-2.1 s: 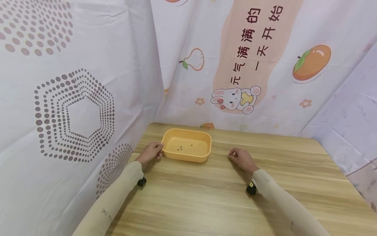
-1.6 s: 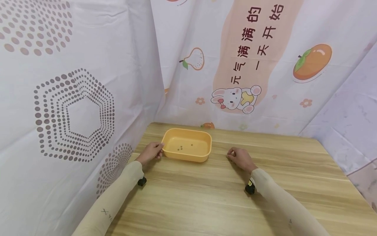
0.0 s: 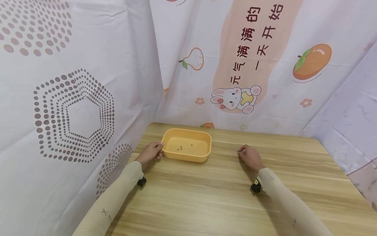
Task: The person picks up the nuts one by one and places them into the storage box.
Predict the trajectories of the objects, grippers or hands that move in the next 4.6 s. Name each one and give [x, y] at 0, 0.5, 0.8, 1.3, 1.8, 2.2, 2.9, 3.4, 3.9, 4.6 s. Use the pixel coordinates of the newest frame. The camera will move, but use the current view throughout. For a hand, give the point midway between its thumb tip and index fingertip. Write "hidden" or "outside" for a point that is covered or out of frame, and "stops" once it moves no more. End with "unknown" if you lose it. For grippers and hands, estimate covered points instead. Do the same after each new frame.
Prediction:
small metal nut: hidden hidden [239, 153] [239, 153] [239, 154] [238, 154] [235, 151] [231, 149] [226, 148] [221, 146]
right hand: [239, 153] [240, 154] [239, 154] [239, 155] [242, 158] [240, 157] [236, 151] [233, 150] [227, 148] [221, 146]

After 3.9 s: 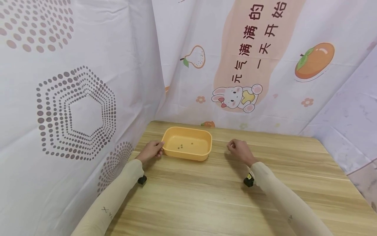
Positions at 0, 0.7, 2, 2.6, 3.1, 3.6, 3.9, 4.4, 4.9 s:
small metal nut: [227, 146] [222, 144] [211, 142] [209, 143] [181, 150] stops
right hand: [228, 147] [222, 145] [210, 143] [209, 144] [209, 145] [214, 144] [220, 145] [229, 148] [237, 149]

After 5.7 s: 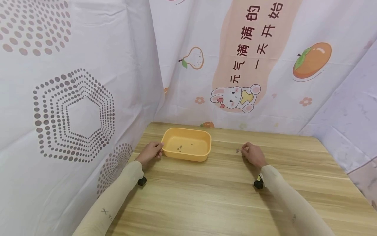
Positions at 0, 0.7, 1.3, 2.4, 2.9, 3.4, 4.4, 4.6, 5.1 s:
small metal nut: [240, 149] [239, 149] [238, 152] [238, 153] [235, 150] [231, 149] [224, 147] [223, 147] [220, 147]
right hand: [242, 151] [238, 152] [238, 154] [238, 153] [236, 151] [232, 150] [224, 149] [223, 149] [219, 149]

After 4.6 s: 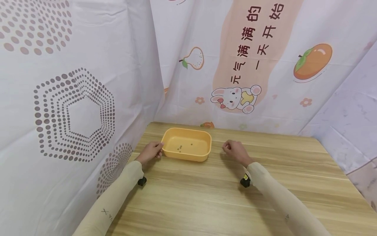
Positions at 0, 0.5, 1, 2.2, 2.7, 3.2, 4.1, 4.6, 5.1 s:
small metal nut: [223, 147] [220, 147] [217, 147] [211, 145] [209, 145] hidden hidden hidden hidden
right hand: [223, 149] [220, 149] [217, 149] [211, 147] [208, 147] [209, 147] [220, 150] [227, 151] [234, 153]

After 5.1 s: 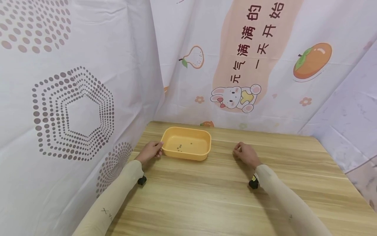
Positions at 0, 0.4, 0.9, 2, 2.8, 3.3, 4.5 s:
small metal nut: hidden [236, 152] [235, 152] [237, 154] [234, 153] [232, 151] [223, 148]
right hand: [234, 152] [237, 153] [235, 153] [238, 155] [235, 152] [232, 151] [223, 149]

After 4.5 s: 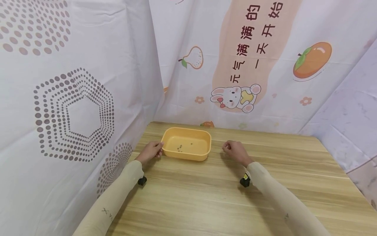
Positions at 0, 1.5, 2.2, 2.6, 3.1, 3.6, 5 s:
small metal nut: [223, 148] [212, 144] [193, 152] stops
right hand: [223, 149] [211, 146] [209, 147] [215, 147] [228, 149] [234, 150] [236, 154]

